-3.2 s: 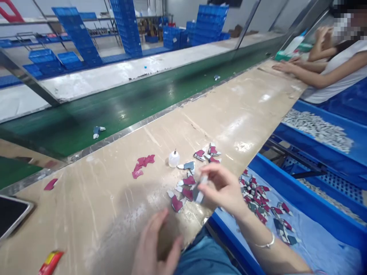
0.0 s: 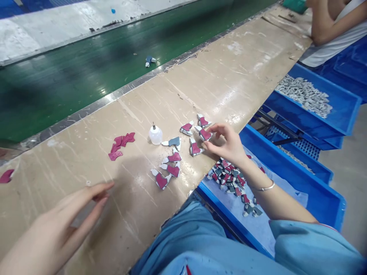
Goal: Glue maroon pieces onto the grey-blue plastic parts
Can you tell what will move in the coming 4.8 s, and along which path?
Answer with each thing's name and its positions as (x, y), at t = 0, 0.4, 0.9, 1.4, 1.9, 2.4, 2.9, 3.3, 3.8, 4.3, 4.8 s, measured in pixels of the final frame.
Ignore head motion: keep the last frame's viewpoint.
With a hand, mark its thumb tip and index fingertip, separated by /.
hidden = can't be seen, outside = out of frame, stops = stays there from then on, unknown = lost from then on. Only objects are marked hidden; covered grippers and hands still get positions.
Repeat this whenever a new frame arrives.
translucent glue bottle with needle tip: (155, 135) (155, 135) (155, 135) (155, 135) (155, 135) (155, 135) (155, 135) (155, 135) (156, 135) (138, 164) (123, 207)
grey-blue plastic part with maroon panel: (204, 134) (151, 227) (127, 239) (26, 255) outside (10, 265) (132, 223) (193, 145) stops
grey-blue plastic part with white ends: (150, 61) (150, 61) (150, 61) (150, 61) (59, 108) (65, 230) (54, 225) (94, 209) (115, 241) (111, 242) (102, 250)
left hand: (111, 200)/(113, 185) (142, 224)/(143, 238) (113, 236)/(113, 253) (28, 248)/(28, 251) outside outside (104, 236)/(100, 219) (107, 214)/(99, 191) (127, 237)/(123, 210) (110, 244)/(118, 235) (126, 239)/(95, 219)
right hand: (202, 144)/(207, 133) (148, 254)/(158, 197) (118, 268)/(136, 212) (76, 116)/(77, 103) (74, 109)/(76, 103) (89, 223)/(69, 210) (132, 228)/(123, 217) (204, 153)/(199, 131) (157, 131)/(134, 151) (132, 153)/(133, 170) (112, 205)/(124, 212)

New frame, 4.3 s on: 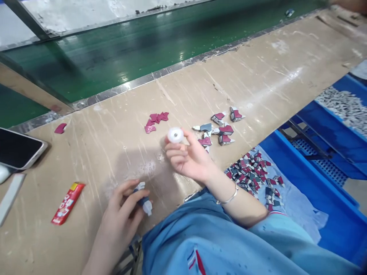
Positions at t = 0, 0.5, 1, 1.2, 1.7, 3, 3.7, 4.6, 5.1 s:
translucent glue bottle with needle tip: (175, 137) (166, 167) (178, 169) (178, 172) (174, 174) (184, 178) (186, 180) (181, 174) (179, 170)
grey-blue plastic part with white ends: (143, 199) (141, 200) (139, 188) stops
left hand: (139, 201)/(147, 195) (155, 200)/(132, 176) (155, 191)/(138, 167) stops
right hand: (174, 125)/(173, 140) (166, 157)/(163, 173) (167, 182)/(166, 165) (167, 186)/(165, 167) (163, 191)/(160, 165) (168, 195)/(170, 175) (172, 195)/(173, 173) unknown

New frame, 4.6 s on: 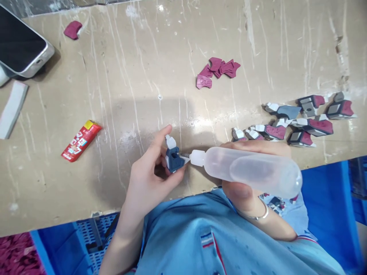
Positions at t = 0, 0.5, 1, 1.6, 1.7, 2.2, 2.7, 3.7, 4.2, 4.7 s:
translucent glue bottle with needle tip: (258, 167) (256, 160) (292, 67) (287, 80) stops
small flat maroon piece: (204, 82) (204, 82) (204, 82) (192, 110) (190, 116) (172, 157) (172, 161) (166, 163) stops
left hand: (180, 164)/(174, 127) (181, 164)/(172, 127) (178, 161)/(166, 129) (174, 156)/(163, 129) (175, 157)/(164, 129) (177, 162)/(167, 127) (176, 165)/(166, 130) (175, 165)/(162, 132) (175, 164)/(164, 133) (176, 167)/(165, 132)

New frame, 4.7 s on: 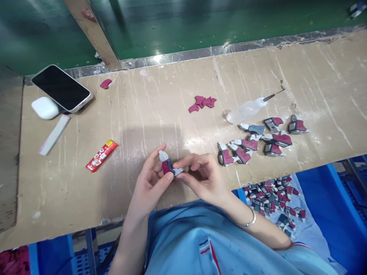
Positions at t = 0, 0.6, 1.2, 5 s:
grey-blue plastic part with white ends: (168, 165) (168, 167) (177, 166) hidden
grey-blue plastic part with white ends: (357, 10) (357, 10) (357, 10) outside
small flat maroon piece: (166, 167) (165, 169) (176, 172) hidden
left hand: (174, 171)/(166, 146) (175, 172)/(166, 147) (176, 172)/(174, 159) (175, 171)/(172, 151)
right hand: (176, 174)/(187, 172) (177, 177)/(188, 183) (177, 176)/(187, 149) (290, 104)/(298, 105)

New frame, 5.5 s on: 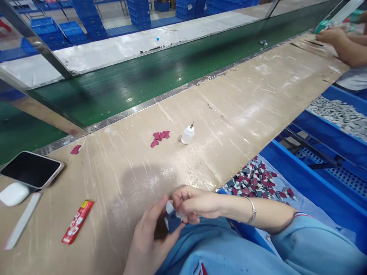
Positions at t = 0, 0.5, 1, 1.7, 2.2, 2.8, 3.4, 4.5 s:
translucent glue bottle with needle tip: (188, 134) (188, 135) (178, 175) (173, 191) (175, 195) (179, 194) (176, 191) (206, 139)
grey-blue plastic part with white ends: (173, 218) (150, 206) (154, 203) (154, 202) (155, 202) (156, 201) (155, 202) (155, 206)
left hand: (174, 220)/(162, 196) (158, 206)/(141, 188) (160, 205)/(147, 185) (162, 206)/(149, 185) (162, 209)/(150, 185) (162, 207)/(149, 184) (163, 205)/(150, 184) (160, 207)/(151, 188)
right hand: (175, 217)/(179, 212) (195, 126)/(179, 140) (179, 173)/(176, 168) (174, 206)/(173, 184) (174, 211)/(173, 186) (181, 205)/(178, 187) (175, 204)/(176, 183) (213, 138)/(209, 138)

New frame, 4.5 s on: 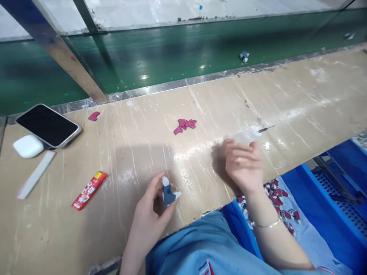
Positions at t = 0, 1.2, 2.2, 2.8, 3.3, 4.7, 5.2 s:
grey-blue plastic part with white ends: (168, 194) (165, 185) (158, 187) (161, 184) (174, 192) (183, 202) (183, 192)
small flat maroon piece: (182, 122) (165, 186) (157, 191) (160, 187) (170, 201) (183, 208) (183, 197)
left hand: (173, 197)/(165, 175) (171, 194)/(162, 168) (164, 192)/(152, 171) (166, 189)/(154, 171) (169, 197)/(159, 183) unknown
right hand: (252, 139)/(246, 138) (177, 193)/(165, 196) (171, 196)/(171, 189) (172, 191)/(181, 192) (170, 204)/(165, 193) (172, 193)/(172, 197) (172, 181)/(171, 182)

